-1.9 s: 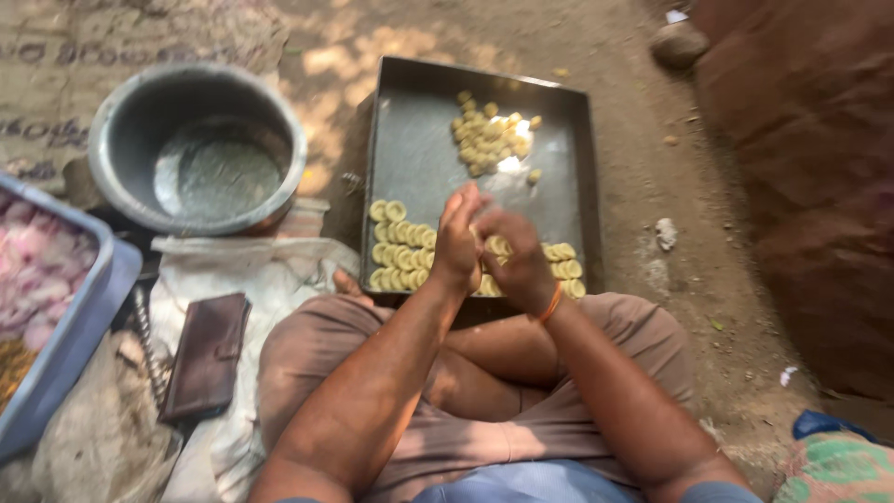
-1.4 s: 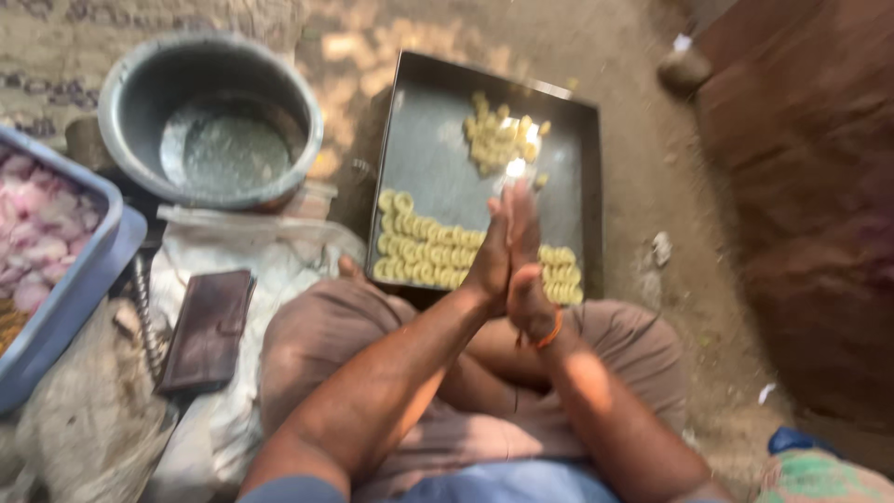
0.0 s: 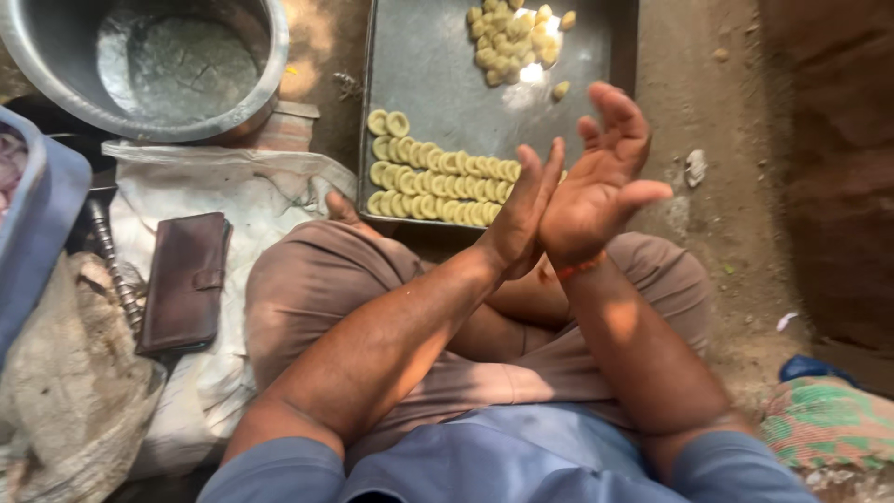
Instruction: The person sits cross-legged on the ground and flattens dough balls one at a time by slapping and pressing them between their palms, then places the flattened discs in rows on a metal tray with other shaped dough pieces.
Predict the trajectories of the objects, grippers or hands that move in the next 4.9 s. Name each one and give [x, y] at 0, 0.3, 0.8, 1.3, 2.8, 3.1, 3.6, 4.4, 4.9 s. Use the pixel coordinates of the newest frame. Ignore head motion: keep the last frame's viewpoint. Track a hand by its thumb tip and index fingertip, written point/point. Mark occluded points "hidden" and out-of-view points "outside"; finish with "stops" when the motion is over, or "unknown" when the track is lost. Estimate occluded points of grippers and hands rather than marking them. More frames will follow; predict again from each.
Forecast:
pale yellow dough piece: hidden [530, 186] [520, 189] [528, 278] [407, 121] [414, 124] stops
left hand: [515, 157]/[564, 151] [487, 117]/[549, 108] [498, 95]/[552, 119] [522, 175]/[611, 170] [549, 102]/[478, 72] [554, 112]/[515, 82] [571, 293]/[564, 271] [595, 341]/[593, 327] [586, 331]/[570, 311]
right hand: [646, 204]/[602, 117] [619, 136]/[581, 109] [535, 189]/[534, 172] [627, 333]/[578, 207] [421, 113]/[423, 88] [559, 103]/[549, 91] [616, 153]/[605, 144] [565, 167]/[549, 157] [585, 160]/[567, 154]

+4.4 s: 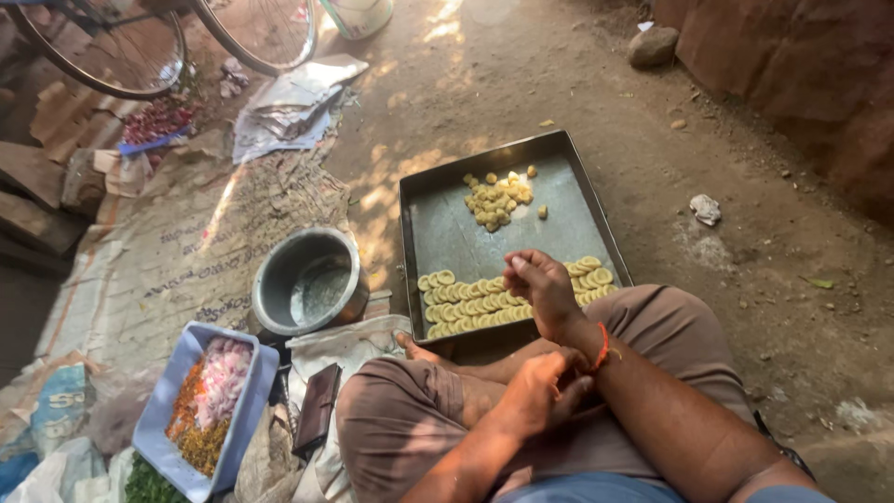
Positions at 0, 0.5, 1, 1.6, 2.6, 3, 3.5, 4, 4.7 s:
left hand: [590, 384]/[585, 373] [585, 379]/[571, 367] [594, 400]/[586, 391] [482, 268]/[485, 269] [445, 237]/[454, 230] [477, 256]/[517, 240] [459, 255]/[492, 226] [453, 258]/[494, 223] [459, 263]/[510, 228]
right hand: [519, 262]/[509, 261] [537, 251]/[522, 254] [530, 257]/[518, 258] [600, 197]/[603, 193] [499, 236]/[496, 217] [478, 256]/[477, 224] [455, 253]/[462, 191] [454, 272]/[473, 207] [492, 255]/[487, 195]

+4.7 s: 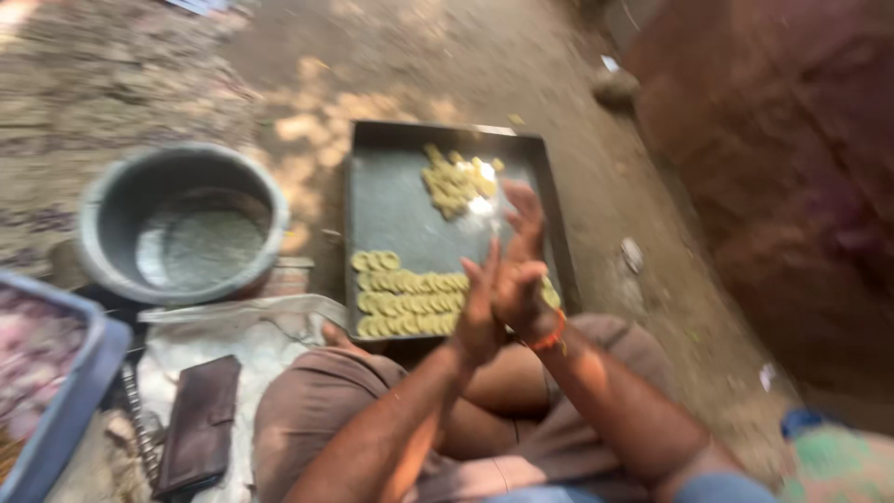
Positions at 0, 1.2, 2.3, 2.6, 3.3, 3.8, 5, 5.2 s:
pale yellow dough piece: hidden [506, 305] [472, 309] [476, 244] [398, 264] stops
left hand: [462, 266]/[514, 238] [475, 238]/[523, 262] [438, 240]/[511, 226] [437, 229]/[417, 220] [524, 247]/[484, 229] [496, 243]/[463, 226] [466, 256]/[485, 225] [433, 251]/[459, 223]
right hand: [536, 278]/[521, 198] [514, 269]/[508, 259] [515, 251]/[498, 254] [468, 248]/[464, 240] [461, 219]/[470, 205] [460, 201]/[457, 196] [492, 248]/[477, 208] [486, 294]/[455, 220]

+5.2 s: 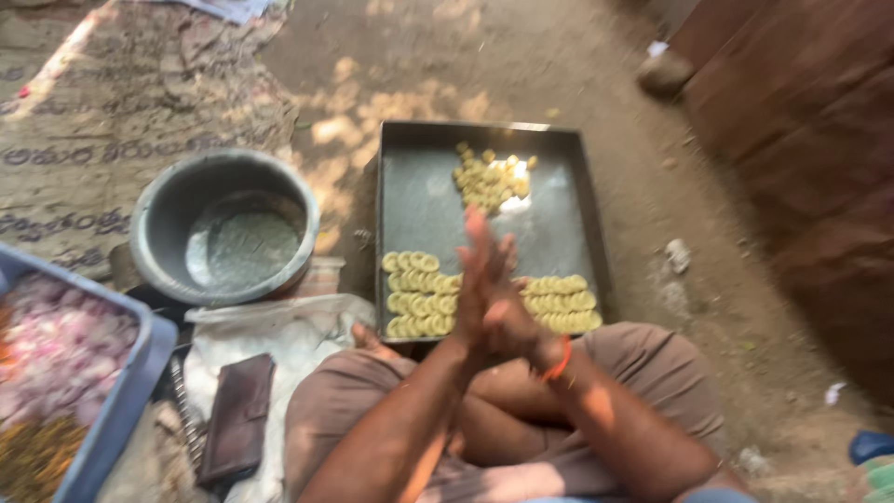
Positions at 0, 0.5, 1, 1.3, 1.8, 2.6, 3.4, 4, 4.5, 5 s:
pale yellow dough piece: hidden hidden hidden hidden [469, 259] [481, 311] [471, 291] [428, 266] stops
pale yellow dough piece: hidden hidden hidden hidden hidden [495, 262] hidden hidden [514, 241] hidden
left hand: [459, 257]/[488, 226] [471, 272]/[495, 241] [482, 270]/[512, 249] [473, 267]/[523, 254] [407, 245]/[466, 214] [476, 277]/[523, 260] [444, 238]/[470, 221] [539, 244]/[522, 236] [498, 226]/[482, 220] [501, 266]/[506, 236]
right hand: [509, 306]/[480, 226] [549, 294]/[532, 215] [558, 279]/[552, 209] [577, 309]/[540, 227] [474, 273]/[478, 264] [578, 364]/[500, 293] [478, 298]/[482, 287] [443, 264]/[445, 255] [515, 237]/[519, 230] [518, 263]/[495, 224]

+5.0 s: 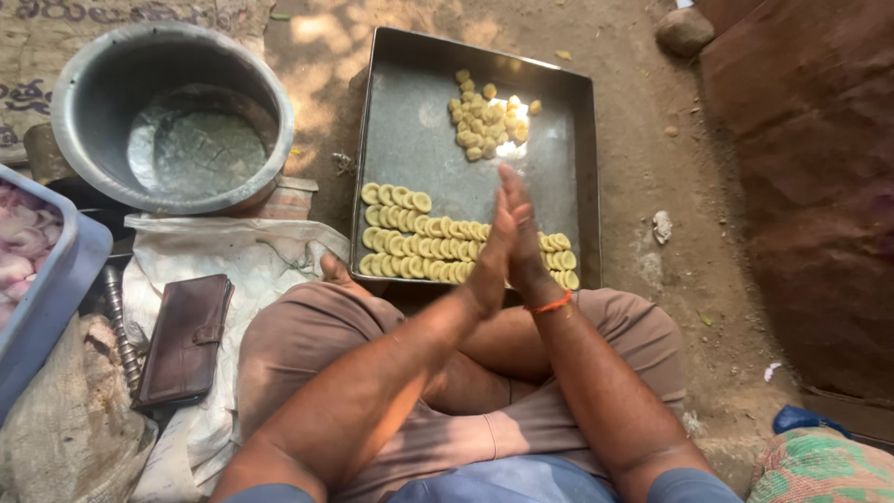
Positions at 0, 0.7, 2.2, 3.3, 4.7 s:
pale yellow dough piece: hidden hidden [470, 236] [504, 290] [430, 206]
left hand: [499, 210]/[504, 180] [498, 203]/[502, 180] [437, 161]/[493, 175] [491, 205]/[564, 230] [559, 229]/[533, 207]
right hand: [520, 209]/[497, 164] [574, 227]/[563, 151] [479, 233]/[476, 218] [597, 223]/[549, 193] [486, 142]/[489, 132]

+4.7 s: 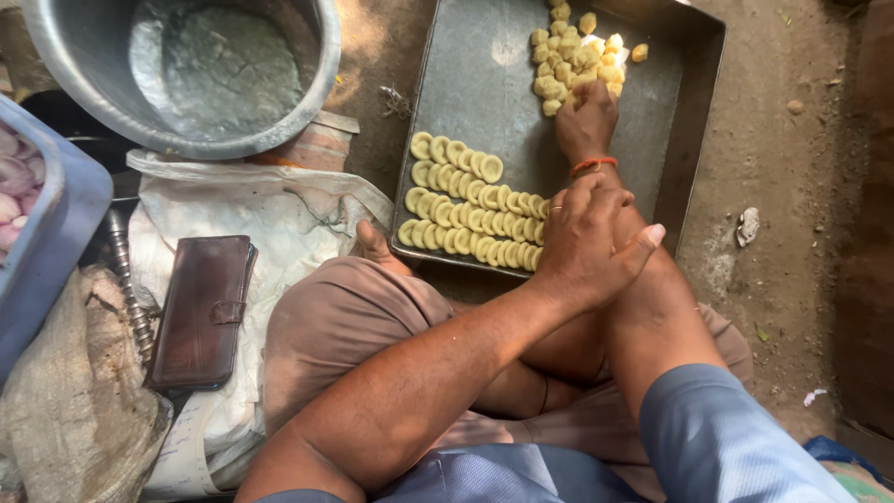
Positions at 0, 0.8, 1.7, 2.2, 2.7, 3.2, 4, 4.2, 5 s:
pale yellow dough piece: hidden hidden hidden hidden [586, 255] [553, 231] [571, 313] [562, 301] [516, 167]
left hand: [654, 235]/[624, 198] [602, 186]/[613, 161] [594, 210]/[604, 170] [594, 204]/[604, 173] [572, 177]/[640, 172] [539, 129]/[603, 163] [556, 226]/[600, 213] [559, 213]/[625, 231] [658, 200]/[613, 142]
right hand: [570, 90]/[577, 77] [609, 192]/[619, 159] [702, 271]/[718, 158] [699, 230]/[709, 141] [756, 251]/[688, 186] [565, 238]/[566, 215] [712, 363]/[628, 255] [703, 331]/[604, 249] [538, 163]/[522, 160]

